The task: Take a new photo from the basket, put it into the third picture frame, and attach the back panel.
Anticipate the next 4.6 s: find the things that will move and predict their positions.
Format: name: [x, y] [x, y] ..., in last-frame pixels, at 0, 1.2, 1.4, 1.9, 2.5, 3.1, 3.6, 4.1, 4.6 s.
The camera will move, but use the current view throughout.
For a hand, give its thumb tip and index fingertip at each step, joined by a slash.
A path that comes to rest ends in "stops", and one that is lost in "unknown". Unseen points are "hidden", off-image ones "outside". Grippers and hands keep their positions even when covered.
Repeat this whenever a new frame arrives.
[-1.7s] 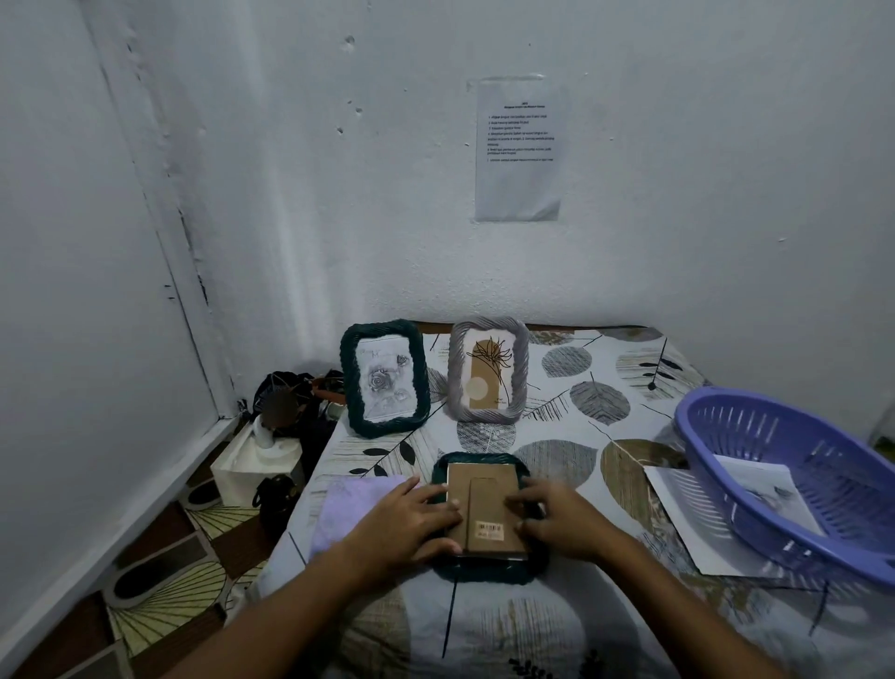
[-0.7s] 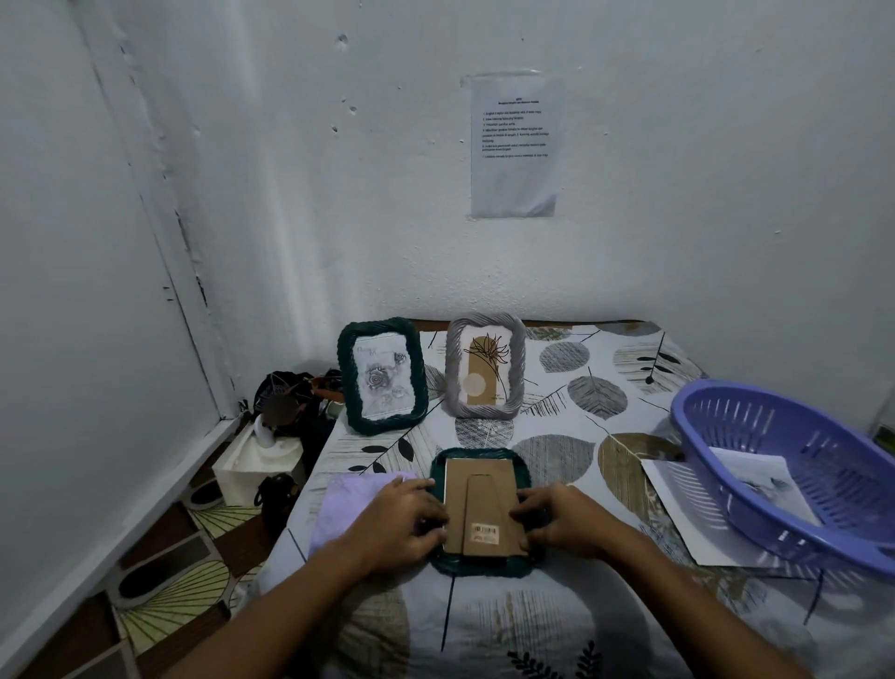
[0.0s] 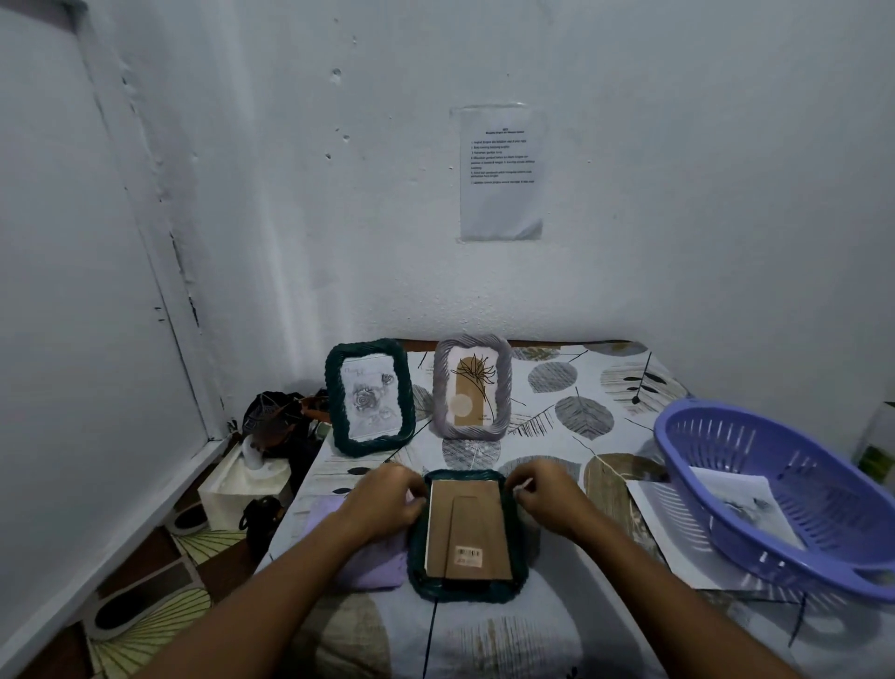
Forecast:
left hand: [423, 492]/[430, 489] [428, 479]/[437, 475] [428, 476]/[438, 472] [433, 478]/[428, 478] [430, 476]/[436, 474] [432, 477]/[435, 474] [437, 488]/[438, 480] [446, 586]/[425, 574] [446, 576]/[426, 553]
right hand: [518, 489]/[505, 487] [502, 480]/[493, 473] [503, 480]/[494, 473] [503, 481]/[494, 474] [506, 478]/[497, 473] [502, 477]/[496, 476] [507, 495]/[500, 495] [508, 567]/[513, 564] [498, 587]/[513, 565]

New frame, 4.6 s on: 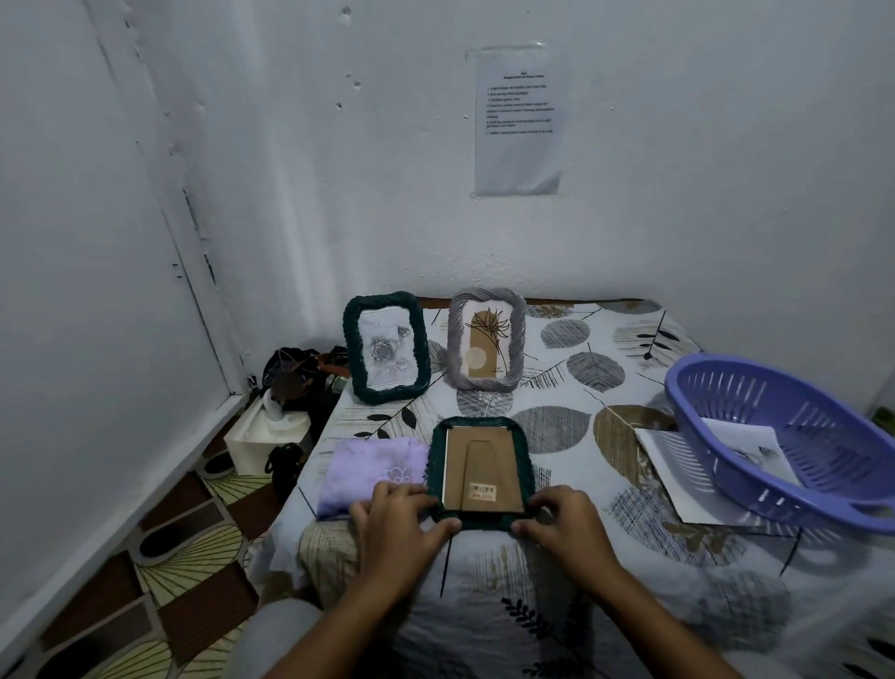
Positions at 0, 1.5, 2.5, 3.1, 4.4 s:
left hand: [462, 508]/[443, 489] [461, 512]/[447, 485] [460, 514]/[446, 491] [454, 486]/[447, 474] [445, 471]/[449, 442]
right hand: [510, 520]/[524, 502] [513, 519]/[516, 498] [510, 524]/[513, 506] [517, 506]/[518, 495] [517, 481]/[510, 467]

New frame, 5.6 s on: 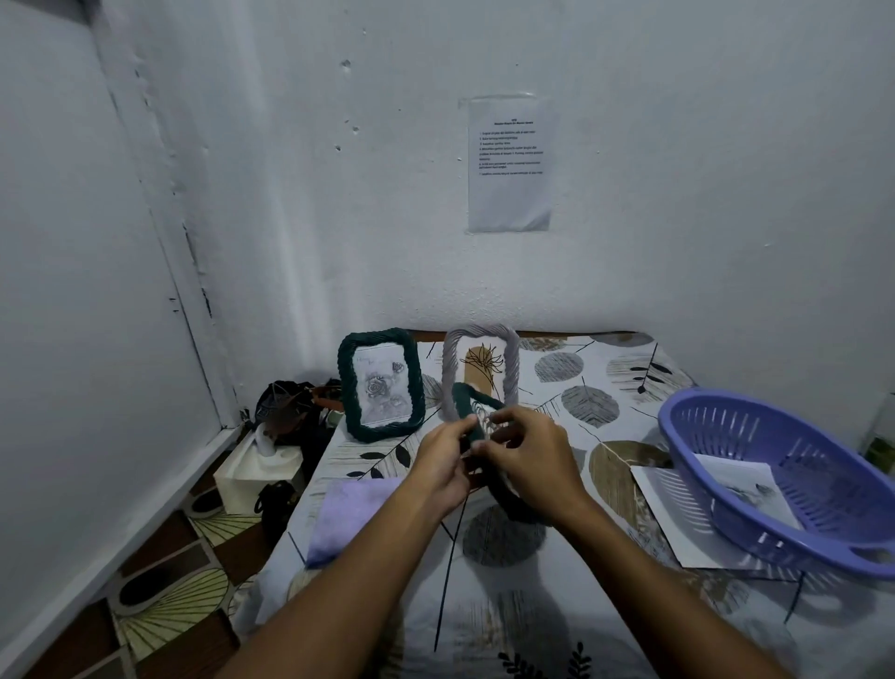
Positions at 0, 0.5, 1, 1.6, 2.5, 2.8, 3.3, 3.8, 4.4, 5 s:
green picture frame with cat photo: [492, 445] [494, 487] [499, 500] [498, 506] stops
left hand: [478, 421]/[492, 424] [449, 461]/[470, 466] [462, 477]/[470, 478] [459, 482]/[472, 485] [455, 485]/[464, 487] [454, 483]/[462, 485] [453, 482]/[461, 483] [450, 483]/[459, 482] [452, 475]/[461, 483] [479, 554]/[462, 475]
right hand: [473, 440]/[486, 418] [542, 483]/[523, 467] [544, 499]/[528, 482] [538, 501]/[523, 487] [537, 500]/[520, 484] [537, 500]/[521, 484] [536, 495]/[519, 493] [537, 498]/[531, 506] [535, 500]/[535, 508] [524, 508]/[526, 493]

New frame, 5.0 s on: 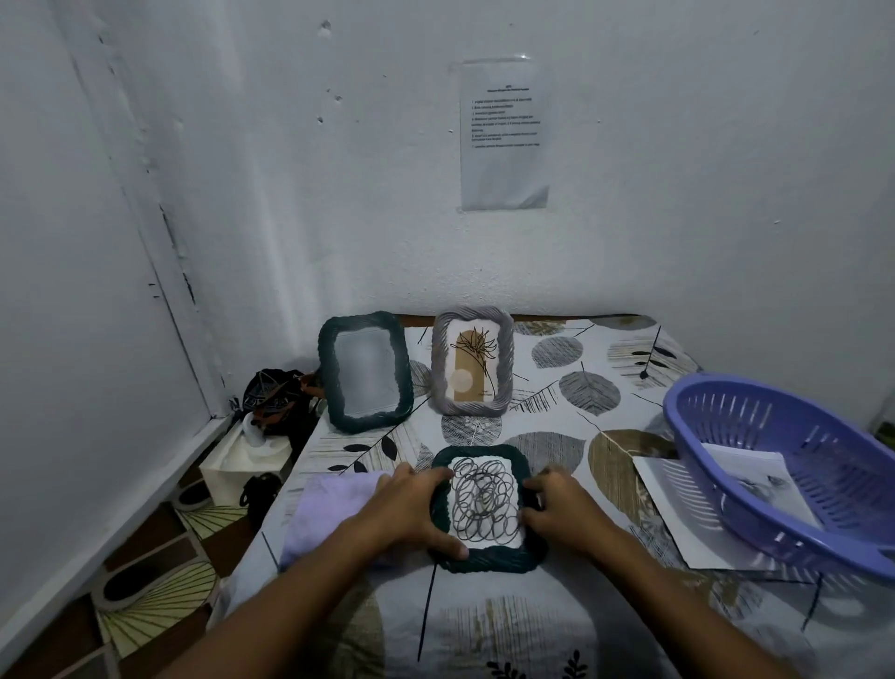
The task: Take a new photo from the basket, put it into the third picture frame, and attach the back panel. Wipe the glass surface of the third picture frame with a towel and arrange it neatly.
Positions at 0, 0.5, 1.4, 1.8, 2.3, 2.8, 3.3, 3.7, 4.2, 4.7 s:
lilac towel: [330, 512] [330, 512] [319, 522] [391, 464] [563, 429] [506, 424] [496, 455] stops
left hand: [468, 555]/[451, 468] [393, 529]/[384, 451] [336, 541]/[324, 452] [374, 532]/[357, 431] [480, 564]/[445, 461] [480, 569]/[438, 460] [477, 567]/[438, 458] [476, 568]/[441, 458] [473, 568]/[437, 464] [472, 569]/[436, 466]
right hand: [517, 504]/[520, 487] [420, 466]/[409, 449] [351, 511]/[366, 491] [428, 458]/[431, 450] [570, 410]/[577, 410] [514, 422]/[514, 430] [462, 456]/[469, 448] [457, 471]/[456, 446] [461, 464]/[455, 450] [473, 461]/[470, 457]

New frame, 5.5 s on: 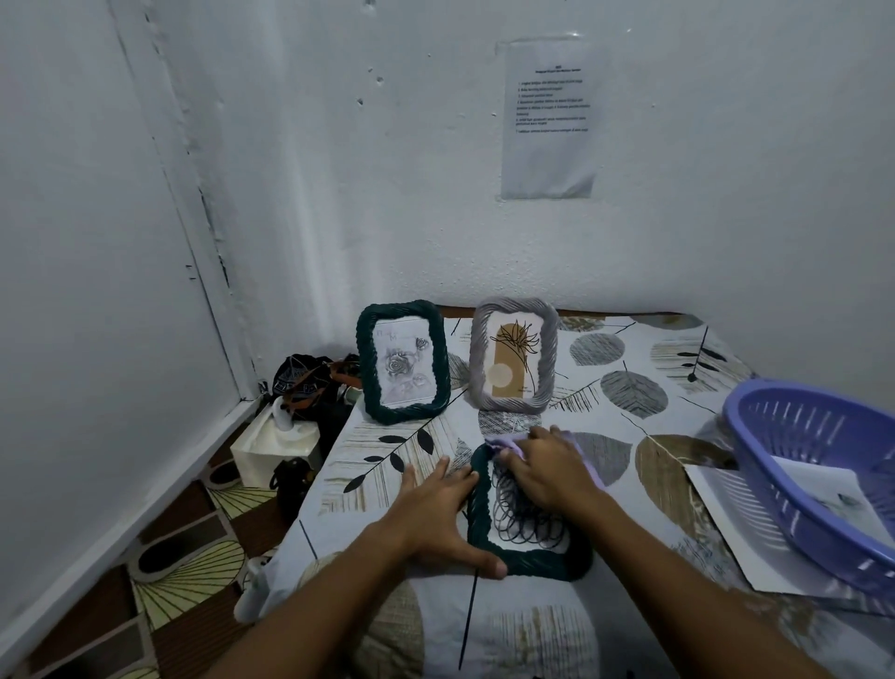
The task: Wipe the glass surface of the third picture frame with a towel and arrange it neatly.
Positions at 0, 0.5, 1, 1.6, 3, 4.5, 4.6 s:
lilac towel: [545, 451] [538, 471] [539, 482] [546, 452] [541, 511] [577, 475] [560, 476]
right hand: [502, 448]/[497, 442] [499, 478]/[497, 460] [502, 499]/[491, 483] [525, 455]/[523, 452] [515, 543]/[488, 524] [525, 472]/[522, 450] [512, 492]/[507, 467]

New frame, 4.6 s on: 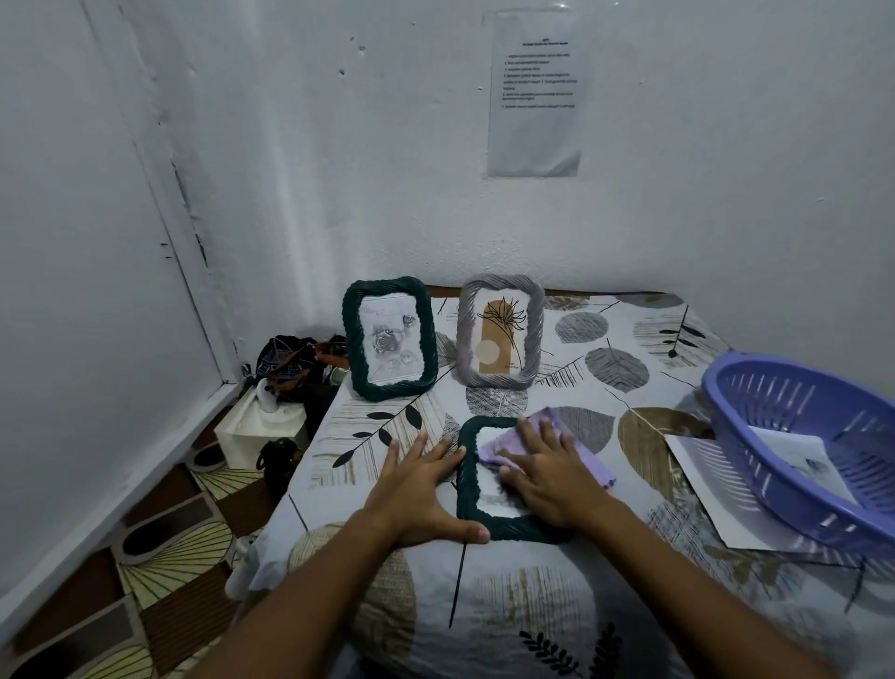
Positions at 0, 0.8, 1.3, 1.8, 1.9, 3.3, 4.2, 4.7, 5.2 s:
lilac towel: [545, 448] [549, 468] [553, 487] [538, 474] [545, 485] [533, 448] [538, 459] [539, 469] [564, 474]
right hand: [500, 464]/[495, 441] [540, 482]/[527, 468] [558, 509]/[541, 507] [533, 496]/[514, 486] [546, 508]/[520, 499] [482, 475]/[476, 443] [493, 493]/[474, 468] [495, 515]/[475, 487] [527, 443]/[524, 425]

